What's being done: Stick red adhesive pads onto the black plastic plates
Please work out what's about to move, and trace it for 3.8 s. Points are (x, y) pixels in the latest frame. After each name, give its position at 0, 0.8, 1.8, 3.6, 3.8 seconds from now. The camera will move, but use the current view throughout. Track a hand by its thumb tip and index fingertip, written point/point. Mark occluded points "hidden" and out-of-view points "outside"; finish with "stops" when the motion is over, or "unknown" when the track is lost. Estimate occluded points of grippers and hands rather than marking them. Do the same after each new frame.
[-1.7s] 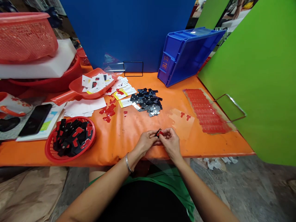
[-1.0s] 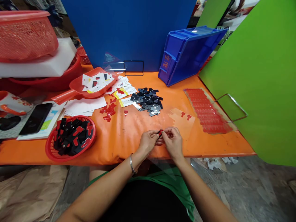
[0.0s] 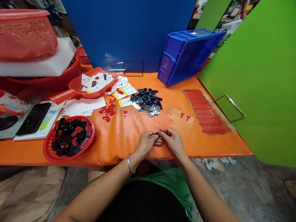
black plastic plate: (157, 133) (79, 115) hidden hidden hidden
red adhesive pad: (135, 127) (83, 114) hidden hidden hidden
black plastic plate: hidden hidden (150, 127) (177, 108) (177, 108)
red adhesive pad: (182, 115) (182, 115) (182, 115) (188, 114) (194, 112)
clear backing sheet: (180, 123) (180, 123) (180, 123) (182, 119) (186, 117)
left hand: (162, 134)/(163, 134) (75, 118)/(75, 112) (153, 130)/(152, 130) (179, 110)/(179, 110) (180, 109)/(180, 110)
right hand: (160, 131)/(161, 132) (160, 126)/(159, 127) (156, 141)/(148, 140) (189, 114)/(190, 115) (193, 113)/(195, 114)

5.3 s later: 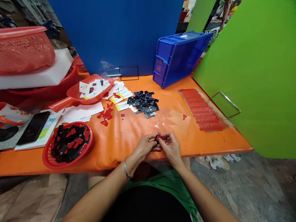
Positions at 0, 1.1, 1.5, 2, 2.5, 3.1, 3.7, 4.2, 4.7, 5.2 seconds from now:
black plastic plate: (157, 137) (158, 137) (157, 137) (157, 137) (156, 138) (84, 125) hidden hidden hidden hidden
black plastic plate: hidden hidden hidden hidden hidden hidden (133, 110) (130, 122) (158, 122) (178, 111)
left hand: (160, 143)/(162, 137) (159, 140)/(161, 137) (159, 139)/(162, 137) (160, 139)/(162, 138) (161, 139)/(162, 141) (87, 127)/(90, 120) (94, 141)/(97, 133) (127, 129)/(129, 127) (159, 120)/(159, 122) (180, 110)/(180, 112)
right hand: (159, 138)/(163, 137) (162, 135)/(163, 136) (162, 134)/(163, 136) (160, 134)/(164, 130) (158, 135)/(161, 139) (158, 134)/(159, 139) (134, 113)/(134, 112) (131, 124)/(135, 127) (191, 117)/(188, 117) (188, 116)/(186, 117)

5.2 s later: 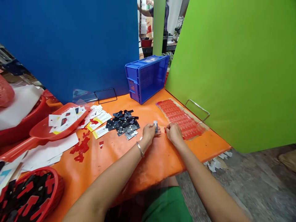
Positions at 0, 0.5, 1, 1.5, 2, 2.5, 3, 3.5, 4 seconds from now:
black plastic plate: (156, 126) (158, 124) (158, 124) (158, 124) (158, 124) (148, 153) (143, 162) stops
red adhesive pad: (166, 129) (165, 128) (164, 129) (165, 129) (174, 127) (158, 153) (146, 162) stops
left hand: (158, 125)/(158, 127) (161, 123)/(160, 125) (160, 124)/(159, 126) (161, 123)/(160, 125) (160, 124)/(160, 125) (149, 158)/(150, 153) (145, 169)/(147, 162) stops
right hand: (167, 128)/(166, 129) (167, 129)/(166, 129) (167, 129)/(166, 128) (167, 128)/(166, 128) (171, 128)/(175, 127) (156, 153)/(162, 151) (143, 163)/(149, 160) stops

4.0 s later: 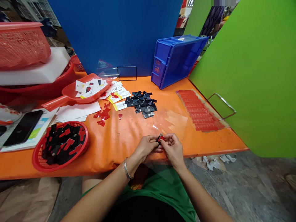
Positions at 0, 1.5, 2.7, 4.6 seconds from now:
black plastic plate: (159, 138) (159, 139) (49, 130) hidden
left hand: (160, 144)/(163, 139) (163, 139)/(164, 140) (52, 132)/(56, 127) unknown
right hand: (161, 138)/(165, 138) (163, 135)/(167, 134) (170, 169)/(165, 153) unknown

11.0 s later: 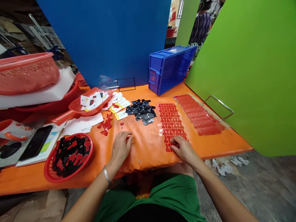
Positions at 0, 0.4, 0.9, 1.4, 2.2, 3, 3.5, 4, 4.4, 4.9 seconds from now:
black plastic plate: hidden (138, 116) hidden hidden (149, 133) (146, 152) stops
red adhesive pad: hidden hidden (171, 146) (181, 142) (166, 146) (149, 154) (149, 154) (149, 153) (149, 151) (148, 150)
left hand: (131, 137)/(132, 134) (140, 118)/(140, 115) (166, 159)/(168, 149) (166, 157)/(168, 149) (149, 136)/(150, 136) (150, 158)/(150, 153) (150, 158)/(150, 153) (149, 155)/(151, 153) stops
right hand: (173, 145)/(172, 145) (174, 145)/(173, 145) (172, 145)/(170, 146) (181, 142)/(182, 141) (167, 146)/(171, 146) (148, 154)/(152, 153) (147, 154)/(151, 153) (147, 154)/(151, 153) (150, 152)/(150, 152) (149, 150)/(151, 150)

